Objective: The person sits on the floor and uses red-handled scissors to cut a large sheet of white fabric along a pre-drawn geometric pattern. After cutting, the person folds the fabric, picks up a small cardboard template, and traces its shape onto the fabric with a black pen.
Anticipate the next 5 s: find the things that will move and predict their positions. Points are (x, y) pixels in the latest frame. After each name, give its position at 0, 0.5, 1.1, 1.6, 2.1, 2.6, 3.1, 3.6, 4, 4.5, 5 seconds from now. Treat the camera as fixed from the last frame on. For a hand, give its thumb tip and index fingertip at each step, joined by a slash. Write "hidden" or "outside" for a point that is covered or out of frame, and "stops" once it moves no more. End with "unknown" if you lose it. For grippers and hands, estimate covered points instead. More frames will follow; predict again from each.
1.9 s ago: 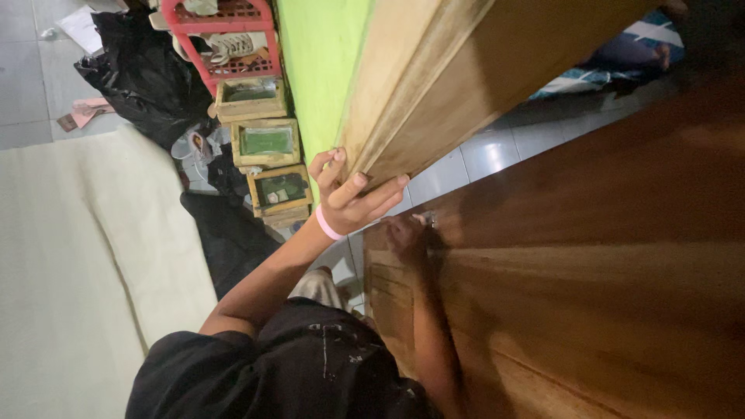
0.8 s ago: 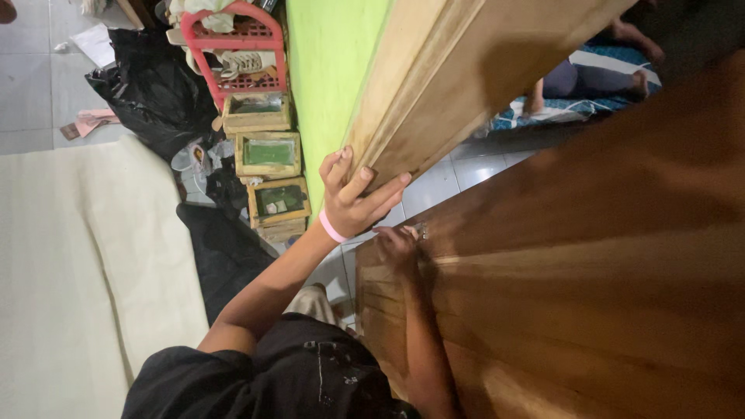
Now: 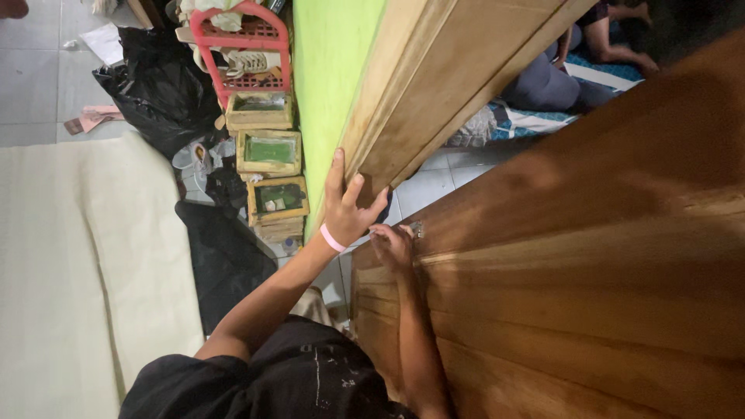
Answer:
brown wooden door: (553, 268) (540, 282) (530, 297) (533, 317) (533, 317) (536, 328) (529, 322) (521, 339) stops
left hand: (384, 188)/(357, 174) (385, 187)/(350, 168) (273, 295)/(275, 277) (169, 411)/(160, 400) (184, 395)/(178, 383) (184, 396)/(177, 387) (188, 389)/(185, 379) (228, 345)/(232, 327) (238, 376)/(242, 377) (211, 397)/(204, 381) (181, 417)/(167, 405)
right hand: (371, 236)/(372, 229) (365, 238)/(367, 230) (357, 247)/(357, 239) (256, 347)/(256, 334) (336, 281)/(344, 267) (382, 259)/(410, 244) (364, 263)/(392, 245) (224, 356)/(231, 327) (189, 366)/(207, 333) (172, 359)/(184, 336) (112, 406)/(121, 393)

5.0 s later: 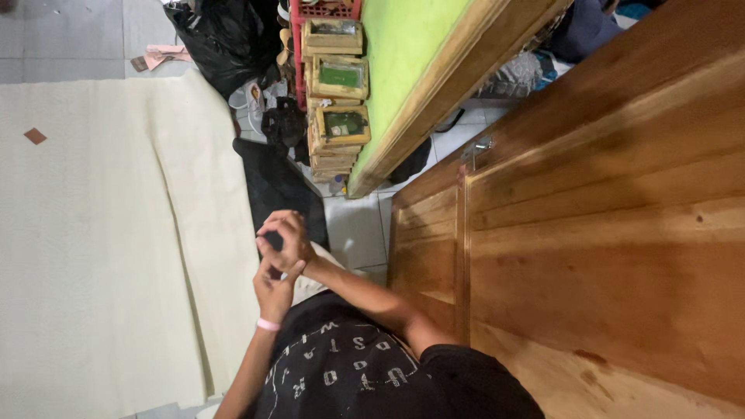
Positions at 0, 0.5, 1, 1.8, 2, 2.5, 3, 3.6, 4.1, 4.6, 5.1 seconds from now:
red-handled scissors: hidden hidden hidden hidden hidden outside outside outside outside (28, 222) (31, 261)
left hand: (301, 264)/(290, 254) (228, 266)/(215, 262) (155, 416)/outside outside outside outside outside outside outside outside (7, 289)/(8, 271)
right hand: (259, 241)/(264, 232) (198, 247)/(198, 241) (164, 267)/(178, 259) outside/(16, 322) outside outside outside outside outside (12, 233)/(24, 226) (11, 262)/(12, 265)

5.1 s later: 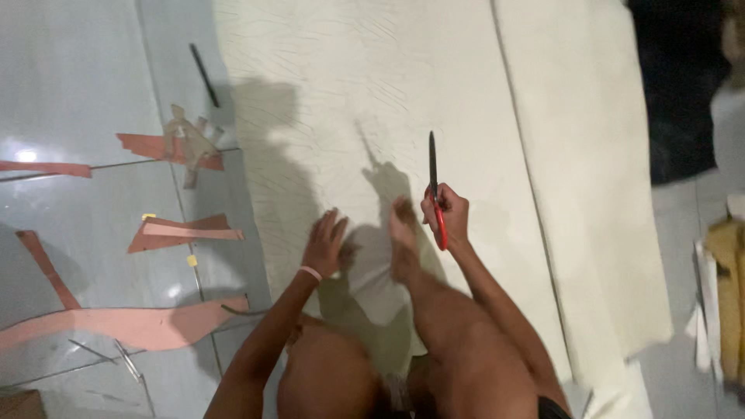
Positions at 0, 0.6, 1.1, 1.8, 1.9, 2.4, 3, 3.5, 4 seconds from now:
red-handled scissors: (435, 196) (607, 217) (496, 195) (482, 202) (483, 196) (485, 198) (494, 219) (502, 248) (566, 271)
left hand: (352, 246)/(344, 218) (352, 266)/(349, 239) (455, 322)/(443, 260) (427, 291)/(435, 267) (426, 290)/(435, 265) (426, 294)/(439, 268) (449, 401)/(431, 397) outside outside/(458, 416)
right hand: (424, 199)/(430, 204) (598, 217)/(606, 228) (503, 210)/(512, 203) (491, 209)/(504, 201) (493, 207)/(506, 201) (491, 211)/(503, 201) (501, 235)/(510, 236) (517, 268)/(512, 279) (594, 296)/(562, 302)

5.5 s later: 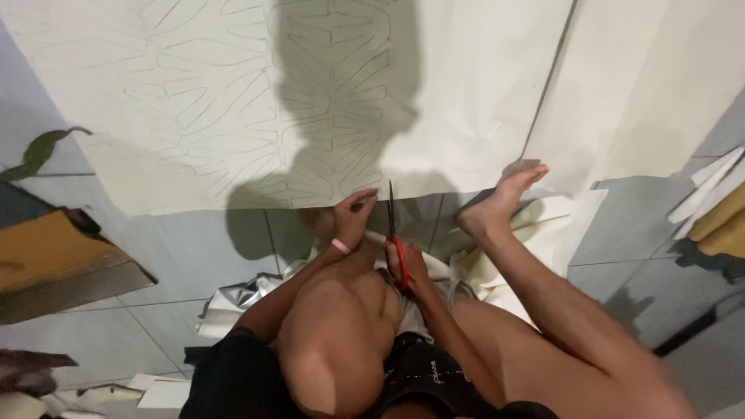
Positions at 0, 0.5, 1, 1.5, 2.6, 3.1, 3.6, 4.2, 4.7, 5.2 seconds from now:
red-handled scissors: (395, 237) (386, 235) (387, 237) (387, 238) (389, 229) (387, 220) (387, 207) (388, 191) (389, 175) (392, 160)
large white fabric sheet: (390, 87) (380, 111) (375, 123) (376, 129) (375, 122) (371, 118) (369, 112) (370, 100) stops
left hand: (374, 201)/(375, 193) (374, 203)/(374, 194) (375, 203)/(375, 194) (374, 204)/(375, 194) (376, 208)/(372, 188) (375, 209)/(371, 187) (373, 210)/(370, 188) (372, 213)/(369, 191) stops
right hand: (390, 244)/(390, 251) (381, 243)/(382, 249) (383, 244)/(383, 249) (380, 244)/(383, 247) (384, 236)/(383, 242) (383, 228)/(381, 229) (382, 214)/(382, 219) (382, 197)/(382, 208) (383, 180)/(385, 195) (387, 167)/(388, 181)

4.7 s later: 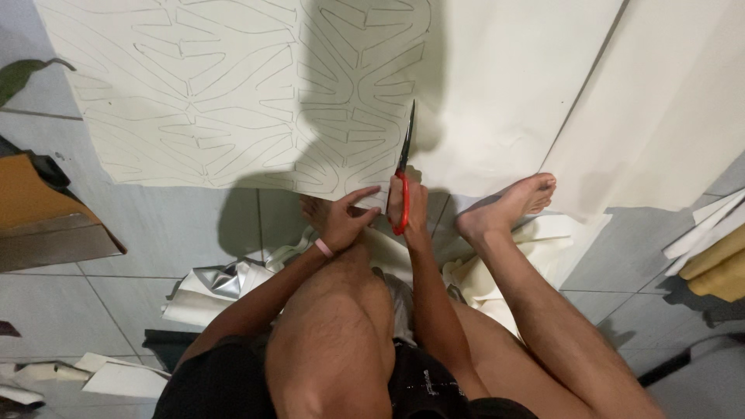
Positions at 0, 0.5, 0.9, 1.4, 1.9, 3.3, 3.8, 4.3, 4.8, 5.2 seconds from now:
red-handled scissors: (402, 171) (407, 157) (413, 139) (418, 115) (426, 83) (448, 6) outside outside outside outside
large white fabric sheet: (396, 87) (395, 85) (396, 80) (399, 73) (402, 68) (406, 52) (412, 38) (415, 28) stops
left hand: (377, 212)/(378, 188) (377, 212)/(378, 188) (376, 212)/(378, 188) (375, 212)/(376, 189) (374, 212)/(375, 189) (373, 211)/(375, 189) (372, 211)/(374, 190) (359, 80)/(367, 53) outside outside
right hand: (395, 176)/(394, 192) (402, 162)/(400, 178) (409, 146)/(401, 166) (412, 122)/(410, 144) (422, 91)/(420, 118) (444, 15)/(434, 48) outside/(442, 10) outside outside outside

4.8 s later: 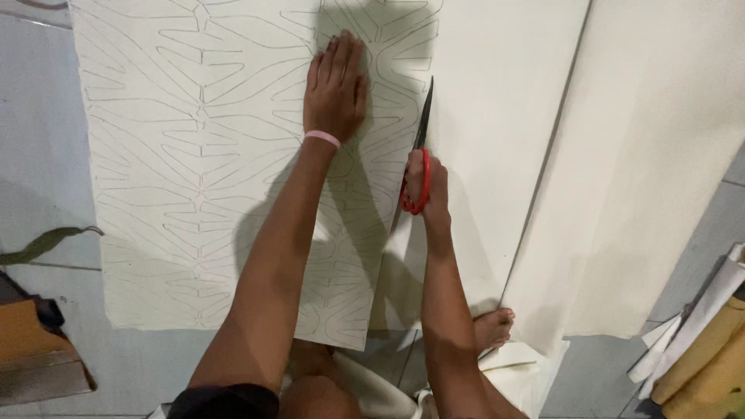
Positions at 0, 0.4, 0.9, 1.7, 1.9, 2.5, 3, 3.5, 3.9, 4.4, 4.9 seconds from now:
red-handled scissors: (419, 148) (428, 126) (438, 95) (458, 17) outside outside outside outside outside outside outside
left hand: (361, 79)/(355, 42) (362, 81)/(355, 44) (360, 85)/(355, 49) (360, 88)/(356, 54) (360, 97)/(355, 63) (361, 114)/(358, 79) (359, 131)/(354, 100) (355, 110)/(342, 114) outside outside outside
right hand: (418, 153)/(408, 175) (426, 126)/(417, 156) (435, 98)/(428, 128) (457, 19)/(448, 55) outside/(454, 36) outside outside outside outside outside outside

